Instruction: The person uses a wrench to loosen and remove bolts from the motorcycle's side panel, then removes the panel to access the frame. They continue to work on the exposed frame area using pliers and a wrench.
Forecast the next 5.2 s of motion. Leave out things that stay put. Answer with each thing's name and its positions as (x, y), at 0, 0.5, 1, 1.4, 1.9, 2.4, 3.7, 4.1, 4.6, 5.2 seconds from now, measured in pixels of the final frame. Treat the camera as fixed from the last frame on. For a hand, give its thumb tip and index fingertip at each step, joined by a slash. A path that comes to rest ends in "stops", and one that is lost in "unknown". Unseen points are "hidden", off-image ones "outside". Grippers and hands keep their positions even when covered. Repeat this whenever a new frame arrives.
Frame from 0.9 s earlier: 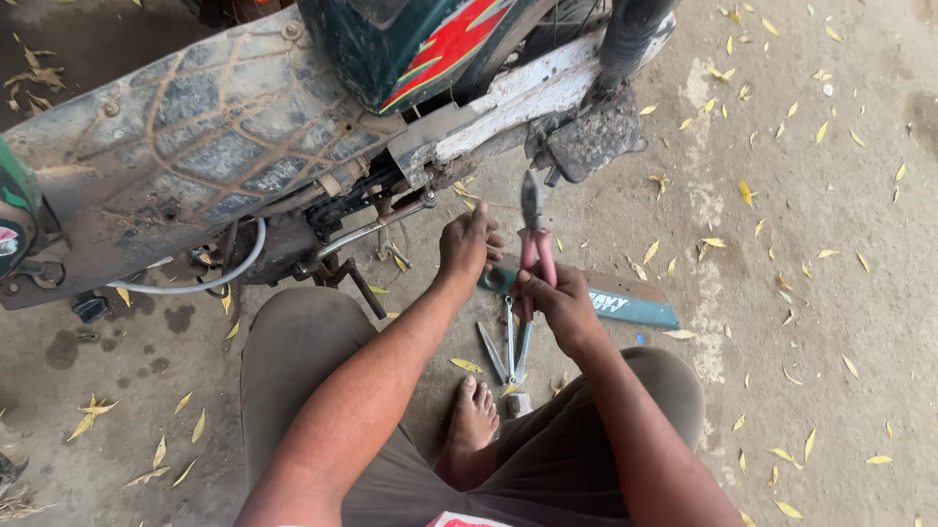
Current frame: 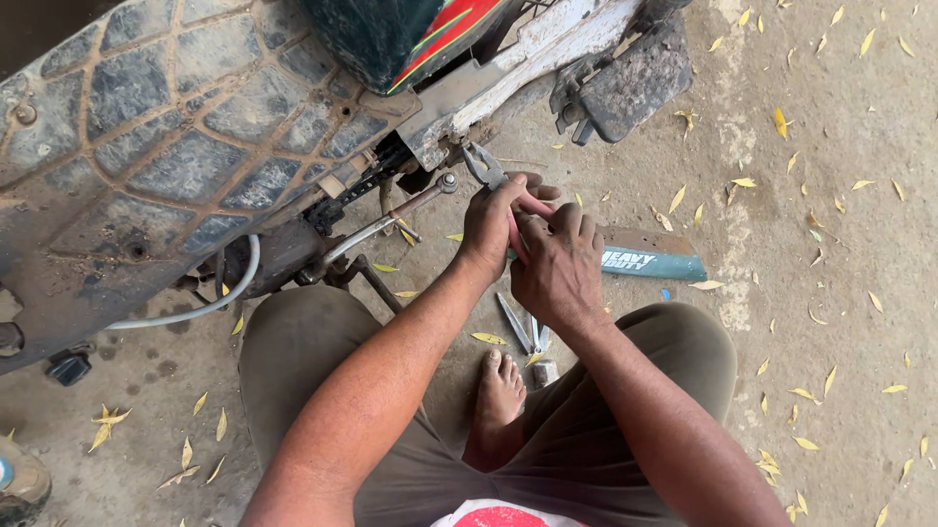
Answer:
pink-handled pliers: (509, 196) (506, 192) (510, 205) (508, 215) (505, 209) (506, 215) (509, 218) (507, 218) (502, 218) (511, 223)
left hand: (519, 179)/(545, 204) (522, 168)/(542, 192) (524, 177)/(520, 198) (510, 178)/(509, 196) (514, 178)/(508, 190) (507, 181)/(510, 192) (520, 183)/(524, 189) (518, 177)/(532, 192) (502, 172)/(521, 182) (513, 182)/(533, 195)
right hand: (524, 262)/(522, 214) (529, 253)/(526, 219) (534, 269)/(520, 232) (550, 265)/(508, 233) (565, 246)/(511, 226) (572, 261)/(514, 240) (562, 254)/(561, 280) (560, 258)/(515, 266) (526, 279)/(523, 291) (579, 263)/(519, 268)

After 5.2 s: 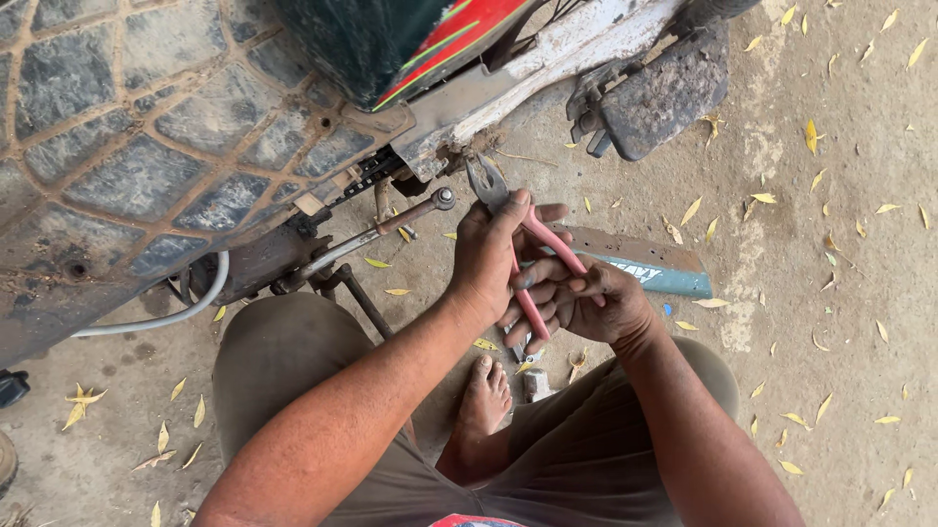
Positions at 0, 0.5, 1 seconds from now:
left hand: (517, 192)/(538, 204) (520, 189)/(526, 194) (522, 174)/(526, 182)
right hand: (580, 285)/(516, 283) (576, 269)/(520, 279) (566, 268)/(563, 292)

